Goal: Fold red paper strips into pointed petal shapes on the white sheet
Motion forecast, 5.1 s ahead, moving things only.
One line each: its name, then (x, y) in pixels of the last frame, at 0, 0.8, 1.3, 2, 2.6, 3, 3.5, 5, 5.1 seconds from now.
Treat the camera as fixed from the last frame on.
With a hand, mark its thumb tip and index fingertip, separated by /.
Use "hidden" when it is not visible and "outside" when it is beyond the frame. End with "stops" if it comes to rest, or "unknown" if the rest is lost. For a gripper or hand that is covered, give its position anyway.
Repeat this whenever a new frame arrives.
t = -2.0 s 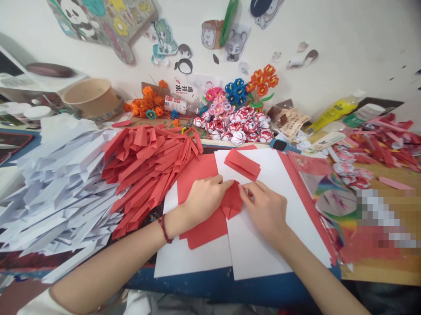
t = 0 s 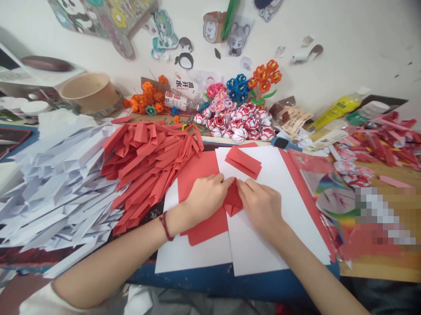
left hand: (224, 186)/(232, 180) (224, 186)/(231, 181) (224, 188)/(231, 181) (224, 186)/(231, 181) (226, 185)/(230, 181) (228, 186)/(226, 188) (226, 185)/(228, 186) (228, 190)/(226, 190) (229, 191)/(226, 191)

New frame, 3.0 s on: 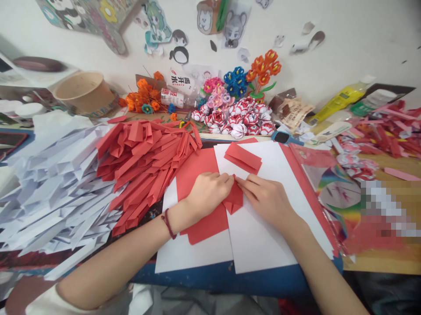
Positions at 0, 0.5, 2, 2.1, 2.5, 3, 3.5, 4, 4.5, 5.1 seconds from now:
right hand: (245, 186)/(236, 178) (244, 185)/(236, 179) (244, 186)/(237, 178) (244, 187)/(237, 180) (244, 187)/(238, 181) (243, 187)/(236, 180) (244, 187)/(237, 180) (244, 186)/(248, 195) (246, 187)/(251, 197) (243, 188)/(235, 178)

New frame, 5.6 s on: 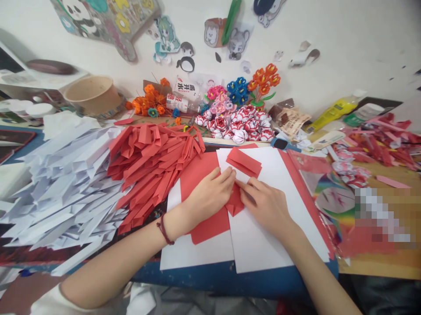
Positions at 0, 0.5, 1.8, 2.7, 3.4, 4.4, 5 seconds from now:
red folded paper petal: (235, 199) (234, 197) (236, 191) (225, 187) (231, 186) (232, 179) (234, 181)
left hand: (229, 190)/(234, 181) (226, 187)/(220, 190) (224, 192)/(218, 196) (214, 186)/(217, 182) (219, 181)/(222, 181) (223, 171)/(226, 173) (228, 178)/(229, 176)
right hand: (243, 191)/(237, 180) (245, 190)/(237, 181) (240, 179)/(244, 182) (234, 186)/(232, 181) (239, 181)/(238, 182) (243, 173)/(237, 174) (245, 177)/(239, 178)

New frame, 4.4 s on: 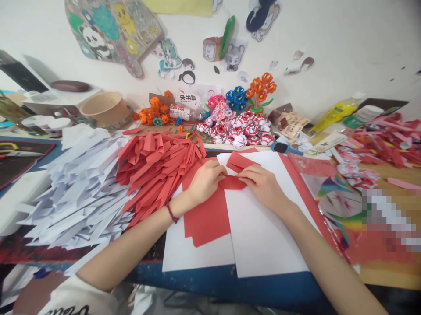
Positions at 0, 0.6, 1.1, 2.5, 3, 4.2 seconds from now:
left hand: (223, 176)/(226, 177) (227, 182)/(229, 181) (225, 183)/(224, 184) (225, 187)/(226, 187) (220, 184)/(227, 182) (221, 187)/(219, 188)
right hand: (242, 177)/(237, 178) (244, 181)/(239, 182) (240, 183)/(237, 182) (241, 186)/(236, 181) (245, 185)/(236, 180) (244, 193)/(243, 187)

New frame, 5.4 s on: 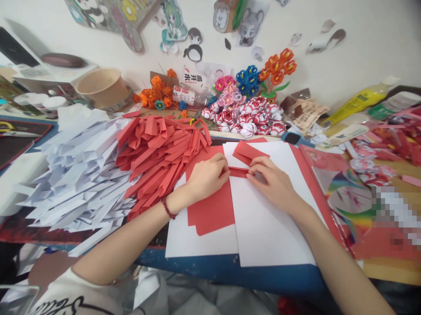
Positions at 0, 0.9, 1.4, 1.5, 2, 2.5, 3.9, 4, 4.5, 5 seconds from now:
left hand: (225, 171)/(225, 173) (225, 171)/(224, 173) (226, 169)/(223, 172) (226, 168)/(224, 171) (226, 168)/(223, 171) (224, 168)/(223, 171) (220, 171)/(228, 168) (220, 171)/(231, 165) (224, 173)/(240, 173) (216, 174)/(225, 176)

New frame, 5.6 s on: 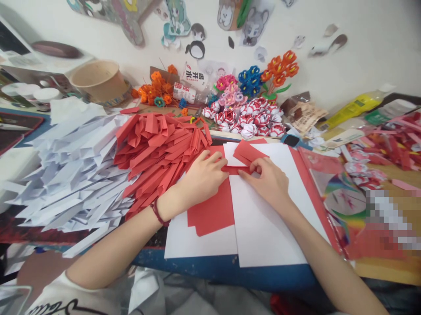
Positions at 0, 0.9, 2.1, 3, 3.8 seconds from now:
left hand: (221, 174)/(226, 177) (224, 166)/(228, 169) (225, 166)/(230, 168) (227, 166)/(226, 169) (228, 171)/(227, 174)
right hand: (241, 170)/(253, 172) (256, 167)/(259, 166) (248, 171)/(247, 170) (248, 176)/(245, 173) (244, 173)/(239, 176)

